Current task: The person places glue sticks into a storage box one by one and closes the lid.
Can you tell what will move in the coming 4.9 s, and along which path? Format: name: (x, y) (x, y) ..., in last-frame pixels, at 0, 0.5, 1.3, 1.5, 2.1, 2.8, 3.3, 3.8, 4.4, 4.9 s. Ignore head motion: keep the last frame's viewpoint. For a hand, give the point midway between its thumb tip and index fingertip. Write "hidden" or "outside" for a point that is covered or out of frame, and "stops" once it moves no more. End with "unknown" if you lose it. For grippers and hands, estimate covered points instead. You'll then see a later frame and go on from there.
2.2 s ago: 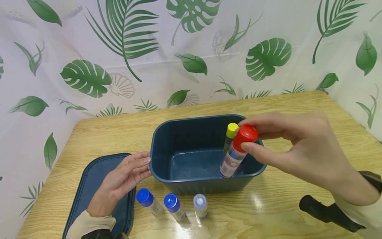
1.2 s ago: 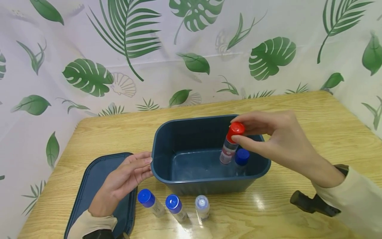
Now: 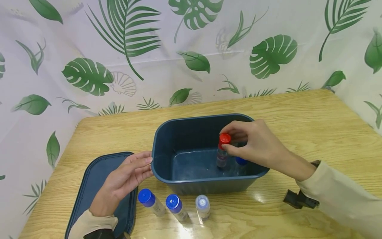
right hand: (226, 141) (225, 144) (225, 144) (223, 142) (238, 128) (251, 127) (265, 128) (270, 133) (267, 140) (268, 144)

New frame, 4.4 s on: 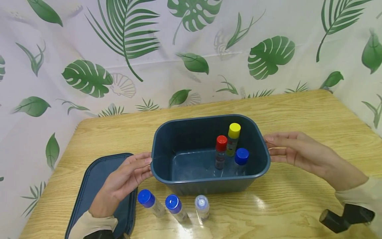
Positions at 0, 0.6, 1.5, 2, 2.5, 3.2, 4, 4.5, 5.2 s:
glue stick with blue cap: (151, 203) (151, 203) (151, 203) (151, 203) (151, 203) (144, 194) (146, 184) (150, 178) (157, 157)

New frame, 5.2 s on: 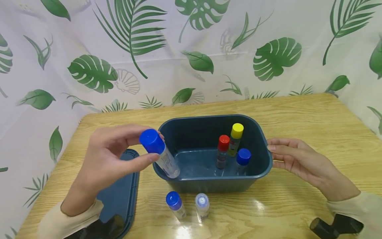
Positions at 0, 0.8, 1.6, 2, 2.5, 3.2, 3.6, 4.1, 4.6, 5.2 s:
glue stick with blue cap: (161, 154) (174, 142) (180, 144) stops
left hand: (166, 145) (179, 134) (187, 136) (190, 138) (191, 142) (191, 139) (190, 139) (190, 136) (190, 135) (186, 132)

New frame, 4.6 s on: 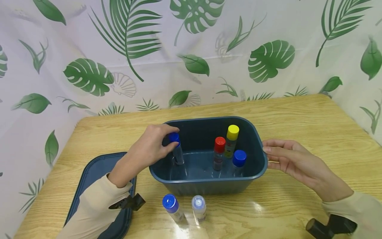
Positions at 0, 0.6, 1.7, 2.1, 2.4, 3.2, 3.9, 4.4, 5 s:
glue stick with blue cap: (173, 208) (173, 208) (173, 208) (173, 208) (173, 208) (173, 208) (172, 207) (170, 203) (168, 198)
left hand: (186, 136) (182, 134) (169, 177) (172, 190) (176, 194) (184, 196) (181, 196) (179, 193) (178, 188)

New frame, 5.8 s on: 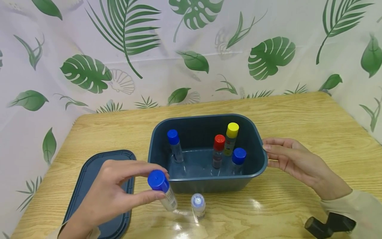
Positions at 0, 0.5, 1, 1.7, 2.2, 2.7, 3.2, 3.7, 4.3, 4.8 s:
glue stick with blue cap: (163, 190) (160, 181) (160, 171) (161, 158) (163, 153) (164, 151) (172, 156) (175, 159) (176, 164) (177, 167)
left hand: (172, 178) (169, 170) (167, 159) (169, 148) (170, 143) (172, 142) (179, 147) (183, 151) (187, 157) (187, 160)

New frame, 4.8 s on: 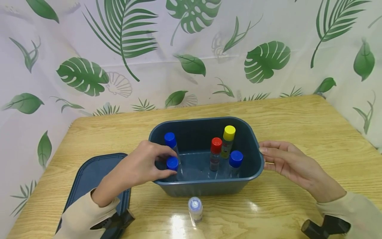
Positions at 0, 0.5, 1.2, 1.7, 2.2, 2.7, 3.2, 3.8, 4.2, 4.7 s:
left hand: (184, 163) (183, 162) (183, 160) (182, 157) (180, 152) (184, 168) (190, 185) (205, 201) (209, 200) (209, 202)

